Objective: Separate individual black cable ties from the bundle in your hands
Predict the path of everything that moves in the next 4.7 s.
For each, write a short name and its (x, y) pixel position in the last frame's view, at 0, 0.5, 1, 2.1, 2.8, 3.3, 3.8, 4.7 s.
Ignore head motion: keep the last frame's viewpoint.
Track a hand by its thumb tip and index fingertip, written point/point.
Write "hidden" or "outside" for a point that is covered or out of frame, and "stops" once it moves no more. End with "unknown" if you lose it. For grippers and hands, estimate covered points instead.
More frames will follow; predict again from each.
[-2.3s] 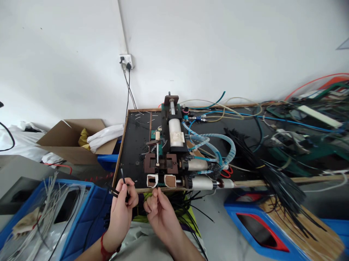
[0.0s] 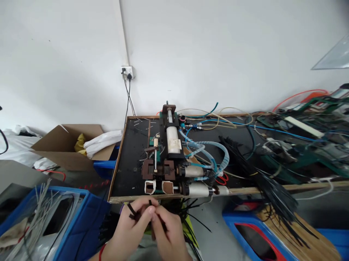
small bunch of black cable ties: (134, 212) (119, 200) (121, 200) (122, 198) (125, 203) (132, 209) hidden hidden
black cable tie: (152, 208) (161, 197) (158, 196) (157, 195) (162, 212) hidden hidden hidden
black cable tie: hidden hidden hidden hidden hidden hidden (149, 210) (155, 196)
black cable tie: hidden hidden hidden hidden hidden hidden (126, 202) (122, 192)
left hand: (148, 203)/(155, 201) (132, 190)/(136, 190) (132, 193)/(136, 193) (128, 190)/(127, 198) (136, 197)/(136, 207) (150, 202)/(150, 210) (145, 192)/(145, 192) (122, 187)/(127, 193)
right hand: (155, 208)/(150, 220) (163, 199)/(158, 213) (160, 198)/(157, 211) (158, 196)/(156, 208) (165, 220)/(158, 227) (172, 221)/(169, 218) (152, 211)/(146, 224) (153, 198)/(155, 207)

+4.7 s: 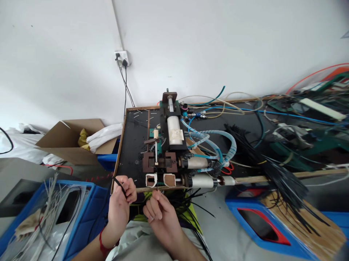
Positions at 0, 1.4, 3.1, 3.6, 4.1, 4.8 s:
black cable tie: (122, 187) (150, 211) (159, 187) (158, 188) (159, 203) outside
large bundle of black cable ties: (145, 207) (145, 207) (145, 207) (145, 207) (145, 207) (160, 232)
left hand: (121, 182)/(127, 188) (148, 188)/(147, 187) unknown
right hand: (155, 192)/(156, 200) (154, 208)/(148, 222) (159, 190)/(159, 201) (159, 191)/(158, 200) (160, 202)/(155, 210) (172, 250)/(164, 245)

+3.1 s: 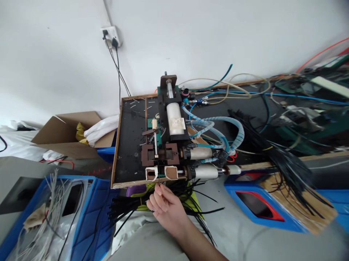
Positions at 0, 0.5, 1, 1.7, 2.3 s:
black cable tie: (160, 183) (160, 185) (161, 201) (183, 260) outside
large bundle of black cable ties: (146, 202) (146, 202) (146, 202) (160, 212) (204, 249)
right hand: (161, 184)/(161, 195) (160, 185)/(160, 194) (162, 197)/(157, 204) (177, 244)/(168, 238) outside

